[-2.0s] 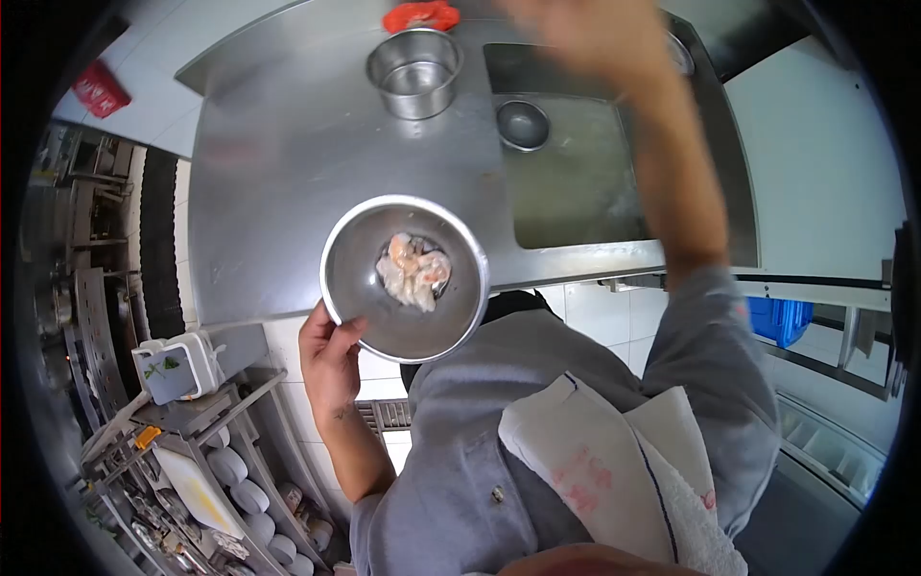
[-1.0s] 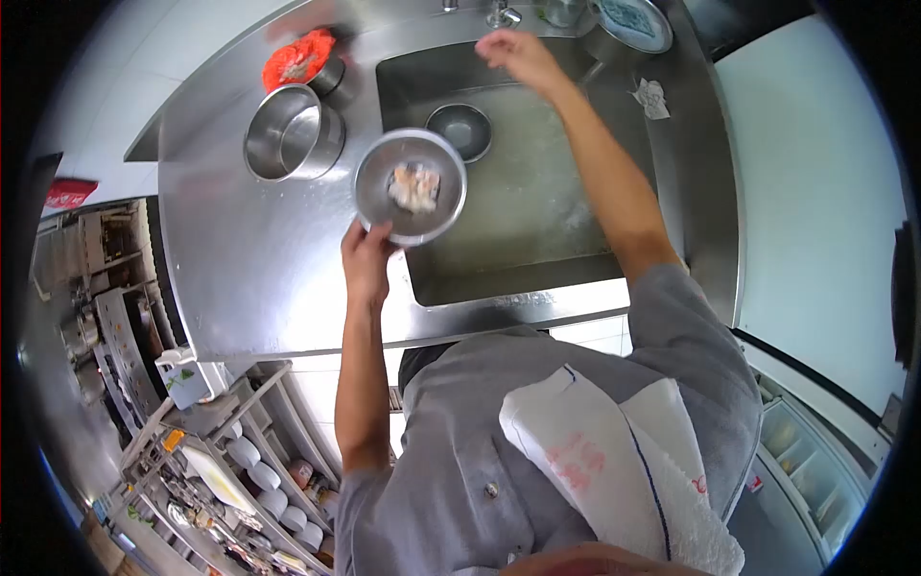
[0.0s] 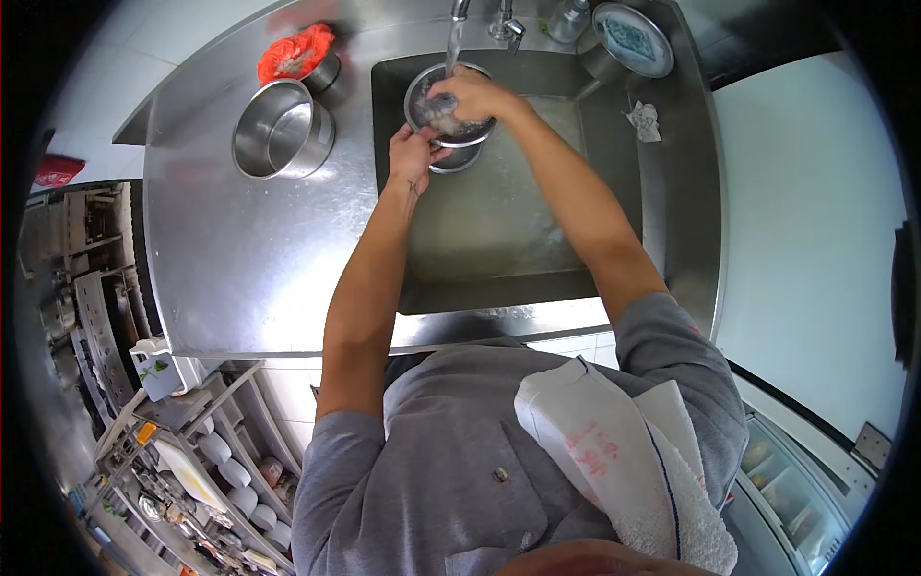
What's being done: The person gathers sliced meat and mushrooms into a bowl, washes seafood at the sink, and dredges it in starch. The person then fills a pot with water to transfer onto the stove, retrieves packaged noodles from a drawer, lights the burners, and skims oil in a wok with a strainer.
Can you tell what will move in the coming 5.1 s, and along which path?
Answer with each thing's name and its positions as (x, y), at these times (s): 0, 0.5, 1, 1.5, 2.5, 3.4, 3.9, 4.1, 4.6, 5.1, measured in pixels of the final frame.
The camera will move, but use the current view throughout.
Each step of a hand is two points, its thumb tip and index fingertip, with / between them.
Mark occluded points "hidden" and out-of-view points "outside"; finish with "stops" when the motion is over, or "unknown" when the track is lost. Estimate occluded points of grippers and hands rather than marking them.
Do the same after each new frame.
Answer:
small steel mixing bowl: (449, 105) (445, 111) (439, 149) (420, 157) (379, 177) (309, 328) (294, 375) (292, 384) (279, 353) (197, 370)
handful of raw seafood: (443, 118) (440, 118) hidden hidden hidden (316, 323) (301, 368) (298, 380) hidden hidden
chrome faucet handle: (509, 29) (509, 29) (509, 29) (509, 29) (509, 29) (503, 39) (551, 54) (551, 54) (551, 54) hidden
left hand: (432, 131)/(435, 123) (430, 136)/(432, 127) (419, 171)/(421, 166) (417, 160)/(405, 157) (349, 199)/(350, 200) (302, 359)/(302, 367) (294, 400)/(295, 401) (294, 406)/(296, 409) (297, 369)/(288, 357) (208, 379)/(211, 381)
right hand: (451, 107)/(436, 101) (456, 117)/(431, 100) (423, 175)/(421, 169) (377, 187)/(370, 184) (362, 188)/(352, 181) (494, 35)/(499, 39) (483, 77)/(488, 64) (352, 207)/(339, 191) (298, 306)/(298, 299) (211, 352)/(205, 340)

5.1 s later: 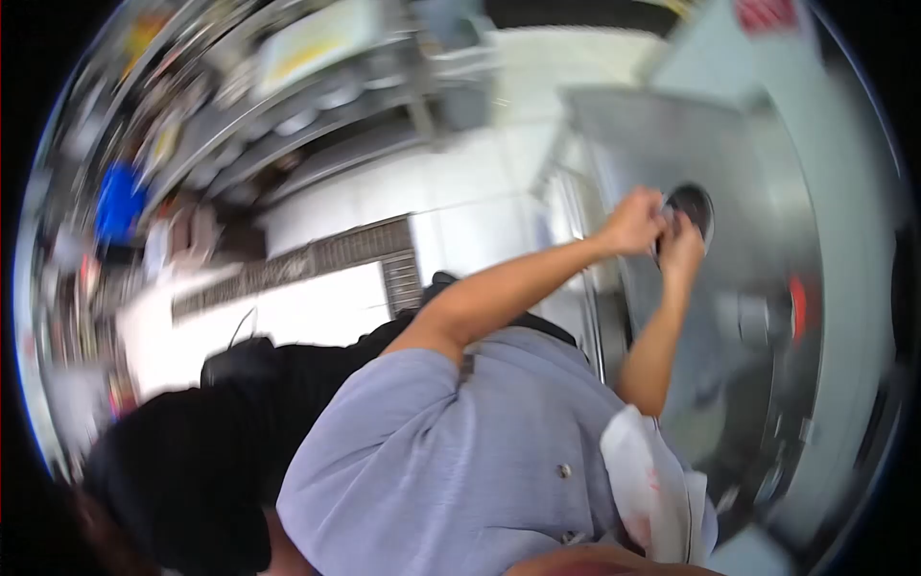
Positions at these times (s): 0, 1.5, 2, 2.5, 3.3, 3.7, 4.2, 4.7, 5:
small steel mixing bowl: (686, 219) (145, 295) (133, 278) (137, 294) (137, 302) stops
handful of raw seafood: hidden hidden (133, 255) (166, 215) (175, 211) (181, 210) (163, 214) stops
left hand: (660, 220)/(652, 219) (148, 304)/(148, 309) (134, 288)/(134, 290) (136, 303)/(135, 305) (135, 311)/(133, 314) stops
right hand: (669, 221)/(677, 214) (159, 298)/(156, 304) (131, 258)/(130, 255) (163, 221)/(163, 212) (170, 214)/(173, 207) (176, 207)/(181, 201) (162, 219)/(165, 211) (163, 218)/(167, 210) (158, 217)/(160, 210)

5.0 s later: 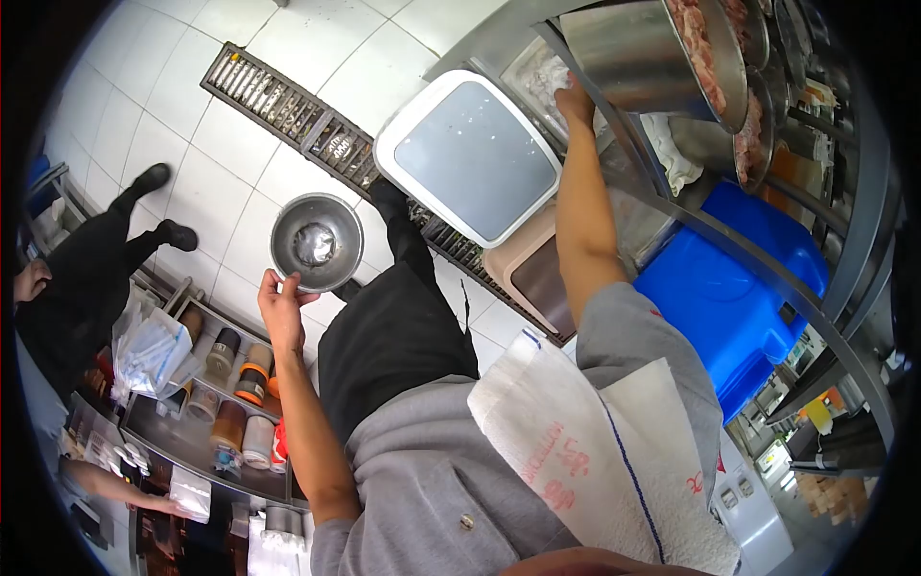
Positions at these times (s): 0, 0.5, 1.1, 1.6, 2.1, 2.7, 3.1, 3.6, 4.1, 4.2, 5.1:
small steel mixing bowl: (317, 243) (319, 250) (324, 243) (440, 155) (413, 156) (389, 160) (367, 195) (428, 311) (610, 433) (640, 432) (763, 312)
handful of raw seafood: (558, 82) (562, 80) (501, 104) (419, 144) (405, 159) (384, 166) (373, 185) (416, 246) (595, 389) (630, 397) (761, 303)
left hand: (295, 272)/(289, 281) (300, 277)/(294, 287) (303, 272)/(298, 281) (407, 173)/(396, 183) (381, 185)/(374, 190) (365, 193)/(355, 200) (354, 212)/(349, 217) (387, 266)/(388, 267) (583, 391)/(585, 389) (621, 396)/(623, 395) (750, 305)/(752, 297)
right hand: (555, 93)/(565, 75) (564, 94)/(571, 72) (574, 88)/(585, 84) (517, 107)/(514, 90) (545, 86)/(562, 74) (547, 73)/(562, 59) (560, 77)/(583, 69) (503, 276)/(519, 246) (561, 418)/(565, 415) (562, 430)/(566, 426) (610, 436)/(612, 433)

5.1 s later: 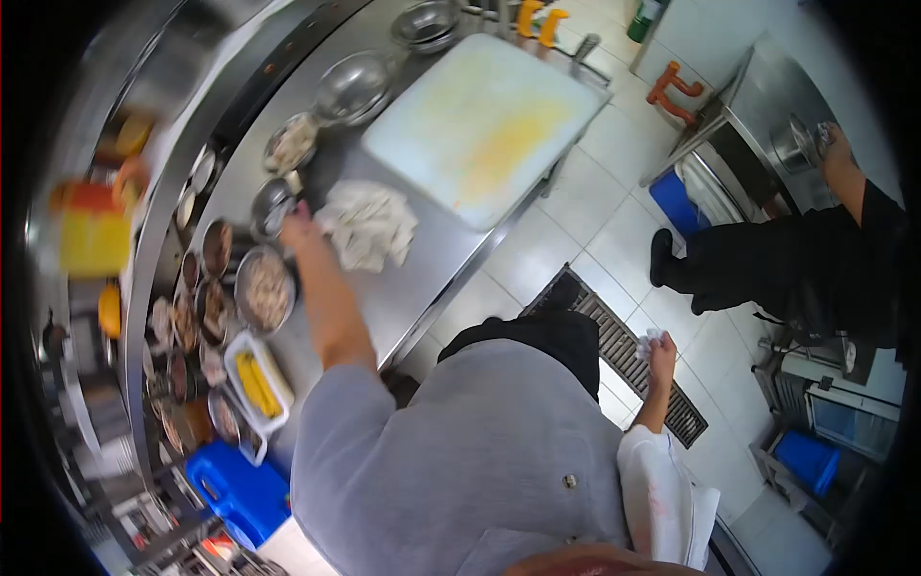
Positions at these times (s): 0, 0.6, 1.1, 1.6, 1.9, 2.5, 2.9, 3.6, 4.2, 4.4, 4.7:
small steel mixing bowl: (275, 210) outside hidden hidden hidden hidden hidden hidden hidden hidden hidden
left hand: (302, 207)/(291, 217) outside outside outside outside outside unknown
right hand: (652, 339)/(650, 331) (659, 43)/(656, 42) (676, 31)/(673, 31) outside outside outside outside outside outside outside outside

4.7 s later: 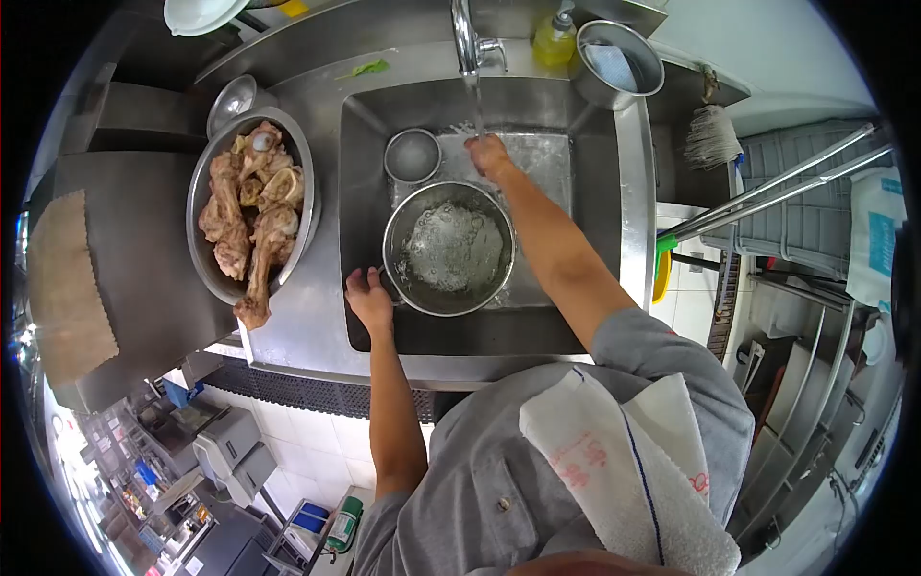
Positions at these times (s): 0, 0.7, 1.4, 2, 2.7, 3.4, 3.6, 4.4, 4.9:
two-handled steel stockpot: (448, 248) (448, 248) (459, 245) (450, 290) (269, 565) (200, 519) (178, 510) (110, 443) (87, 397)
left hand: (371, 268)/(361, 268) (446, 148)/(447, 145) (389, 279)/(405, 286) (389, 320)/(400, 324) (263, 541)/(259, 528) (225, 537)/(228, 533) (200, 526)/(202, 523) (107, 439)/(109, 435) (81, 386)/(83, 383)
right hand: (465, 147)/(465, 150) (500, 70)/(502, 80) (513, 176)/(506, 182) (538, 168)/(531, 180) (256, 453)/(266, 466) (169, 452)/(173, 457) (150, 453)/(154, 455) (96, 412)/(98, 415) (84, 389)/(85, 391)

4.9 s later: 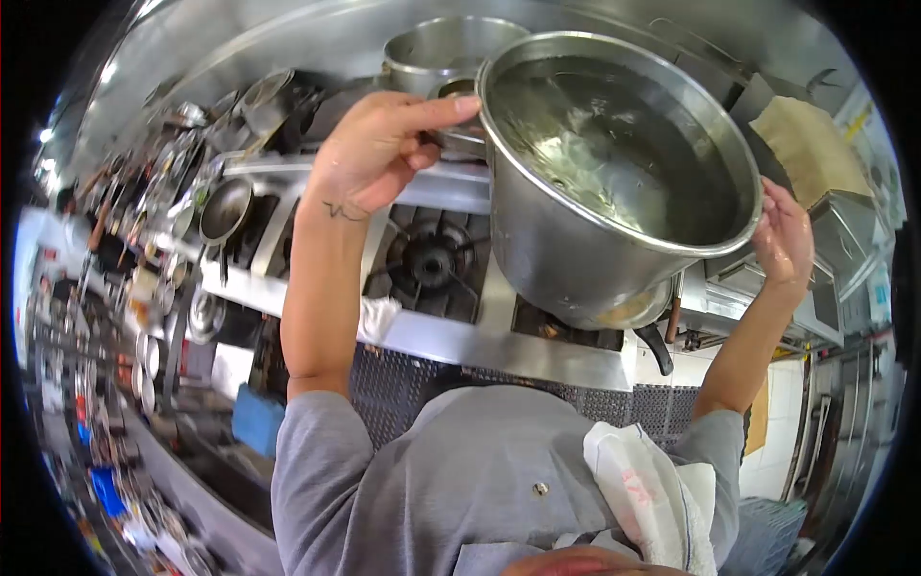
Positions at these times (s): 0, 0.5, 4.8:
two-handled steel stockpot: (612, 170) (492, 43) outside
left hand: (457, 101)/(467, 111) outside (398, 1)/outside
right hand: (765, 178)/(762, 184) (672, 38)/(673, 45) outside

